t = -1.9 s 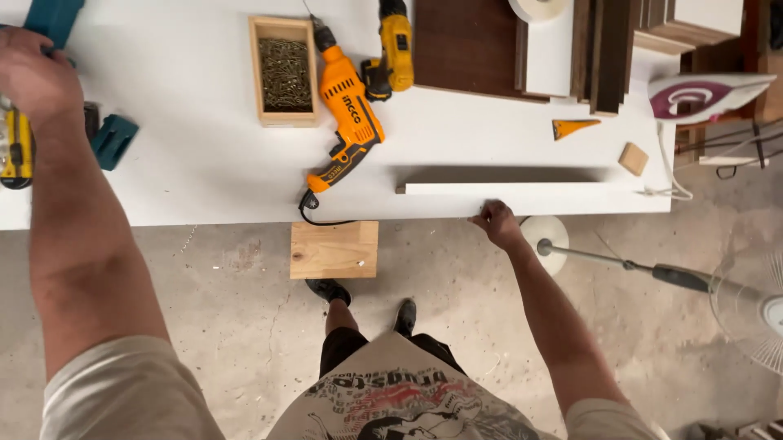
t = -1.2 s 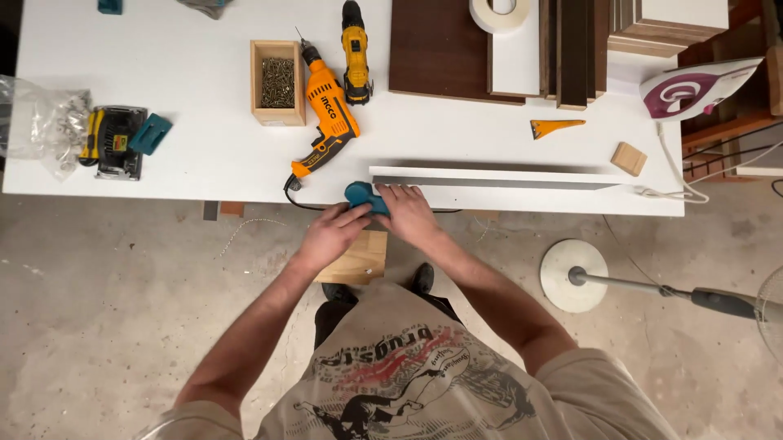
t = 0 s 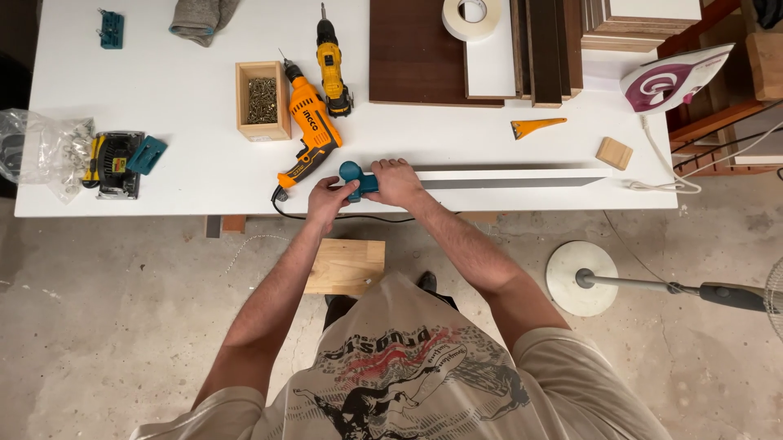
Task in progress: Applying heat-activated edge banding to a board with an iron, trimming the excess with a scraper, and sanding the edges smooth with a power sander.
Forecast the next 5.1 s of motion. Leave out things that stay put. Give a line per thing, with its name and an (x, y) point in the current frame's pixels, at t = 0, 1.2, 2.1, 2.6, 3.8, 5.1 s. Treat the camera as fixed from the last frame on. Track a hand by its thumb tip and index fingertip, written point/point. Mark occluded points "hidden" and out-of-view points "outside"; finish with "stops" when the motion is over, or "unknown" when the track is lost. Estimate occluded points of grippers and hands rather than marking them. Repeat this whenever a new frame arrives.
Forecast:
long dark board with white edge banding: (485, 177) (493, 178) (487, 188) (481, 178) (495, 181) (506, 177)
teal T-shaped end cutter: (356, 182) (307, 256) (478, 227) (631, 139) (628, 170) (644, 163)
left hand: (360, 178)/(337, 180) (296, 253)/(290, 236) (484, 244)/(463, 243) (603, 154)/(581, 139) (578, 186)/(573, 169) (608, 189)/(591, 163)
right hand: (367, 196)/(376, 172) (368, 179)/(373, 171) (443, 257)/(452, 251) (581, 190)/(600, 172) (582, 185)/(587, 182) (600, 221)/(600, 220)

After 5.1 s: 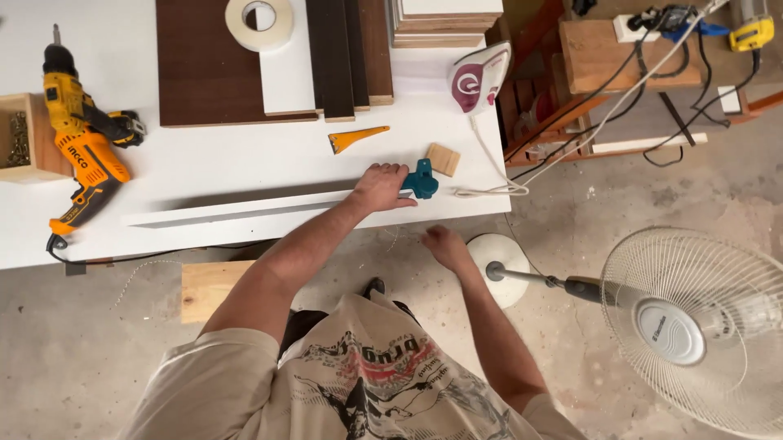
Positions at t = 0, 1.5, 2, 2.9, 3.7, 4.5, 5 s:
long dark board with white edge banding: (269, 209) (267, 226) (251, 216) (185, 217) stops
teal T-shaped end cutter: (421, 181) outside outside stops
teal rectangular edge trimmer: outside outside outside outside (133, 250) (124, 257) (157, 253)
left hand: (416, 204)/(401, 177) (4, 206)/outside (35, 225)/(4, 227) outside (229, 224)/(247, 199) (231, 217)/(248, 199) (233, 217)/(249, 200)
right hand: (418, 236)/(427, 233) (318, 248)/(309, 201) (291, 248)/(297, 194) outside/(9, 239) (142, 251)/(165, 249) (141, 254)/(145, 258) (149, 261)/(175, 262)

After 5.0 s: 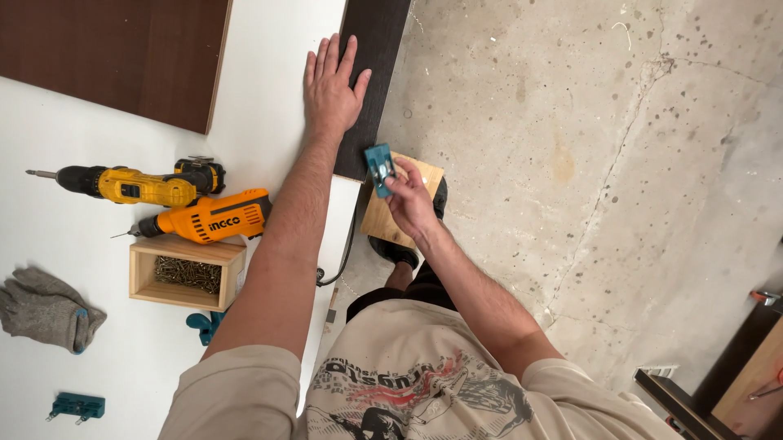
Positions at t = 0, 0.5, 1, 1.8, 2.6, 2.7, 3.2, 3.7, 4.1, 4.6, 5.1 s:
long dark board with white edge banding: (374, 59) (374, 59) (374, 59) (374, 59) (374, 59) (374, 59) outside outside (357, 47) (397, 5) outside
teal rectangular edge trimmer: (380, 170) (365, 195) (373, 165) outside outside outside (417, 59) (403, 55) (373, 65) (431, 66) (393, 17)
left hand: (367, 71)/(353, 38) (368, 72)/(353, 39) (367, 72)/(353, 37) (372, 76)/(359, 38) (379, 71)/(366, 31) (376, 72)/(363, 33) (394, 112)/(354, 47) (347, 108)/(341, 96) (307, 110)/(304, 106) outside (367, 35)/outside
right hand: (386, 181)/(395, 160) (369, 187)/(368, 193) (374, 155)/(376, 164) outside outside outside (423, 40)/(417, 48) (398, 70)/(400, 52) (378, 67)/(380, 53) (426, 54)/(431, 55) (395, 1)/(398, 18)

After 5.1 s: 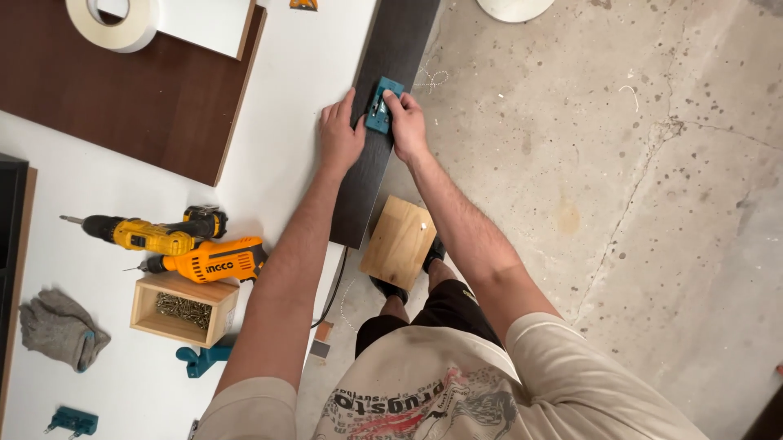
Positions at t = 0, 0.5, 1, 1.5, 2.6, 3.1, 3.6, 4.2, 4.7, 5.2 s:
teal rectangular edge trimmer: (383, 105) (380, 95) (375, 248) (365, 251) (418, 83) outside (430, 61) (400, 175) (318, 276) (213, 384)
left hand: (362, 117)/(350, 89) (362, 115)/(358, 87) (377, 114)/(357, 88) (378, 113)/(357, 85) (381, 114)/(362, 87) (381, 116)/(365, 85) (383, 108)/(366, 78) (379, 102)/(361, 74) (326, 276)/(300, 262) (227, 378)/(202, 391)
right hand: (385, 93)/(388, 106) (385, 83)/(396, 101) (378, 237)/(376, 241) (369, 240)/(368, 247) (416, 67)/(418, 81) outside outside (400, 170)/(401, 169) (339, 297)/(319, 276) (266, 389)/(270, 383)

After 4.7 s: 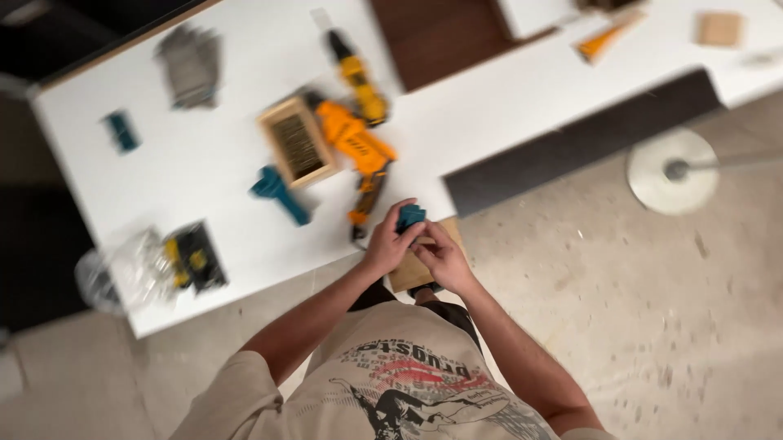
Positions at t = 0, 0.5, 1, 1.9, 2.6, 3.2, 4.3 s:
teal rectangular edge trimmer: (410, 219) (231, 209) (227, 201) hidden hidden hidden hidden
black hand sander: (197, 257) (197, 257) (204, 247) (502, 243) (516, 197) (548, 183) (635, 145)
left hand: (424, 225)/(414, 198) (246, 216)/(219, 205) (210, 241)/(189, 230) (559, 161)/(574, 126) (547, 149)/(564, 129) (548, 152)/(567, 130) (551, 154)/(573, 133)
right hand: (411, 246)/(412, 219) (278, 251)/(282, 251) (247, 248)/(248, 248) (524, 251)/(512, 241) (542, 202)/(522, 205) (575, 186)/(545, 193) (666, 146)/(651, 152)

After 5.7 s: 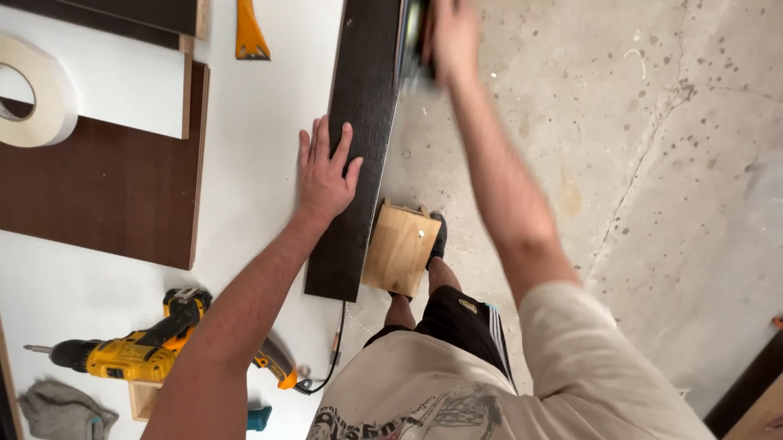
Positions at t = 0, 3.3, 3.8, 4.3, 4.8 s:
black hand sander: (417, 37) (307, 336) stops
orange scraper: (250, 34) (338, 317) (337, 310) (346, 280) (363, 210)
right hand: outside/(432, 32) (336, 331)/(325, 331) (336, 324)/(325, 323) (343, 291)/(334, 294) (361, 215)/(352, 220)

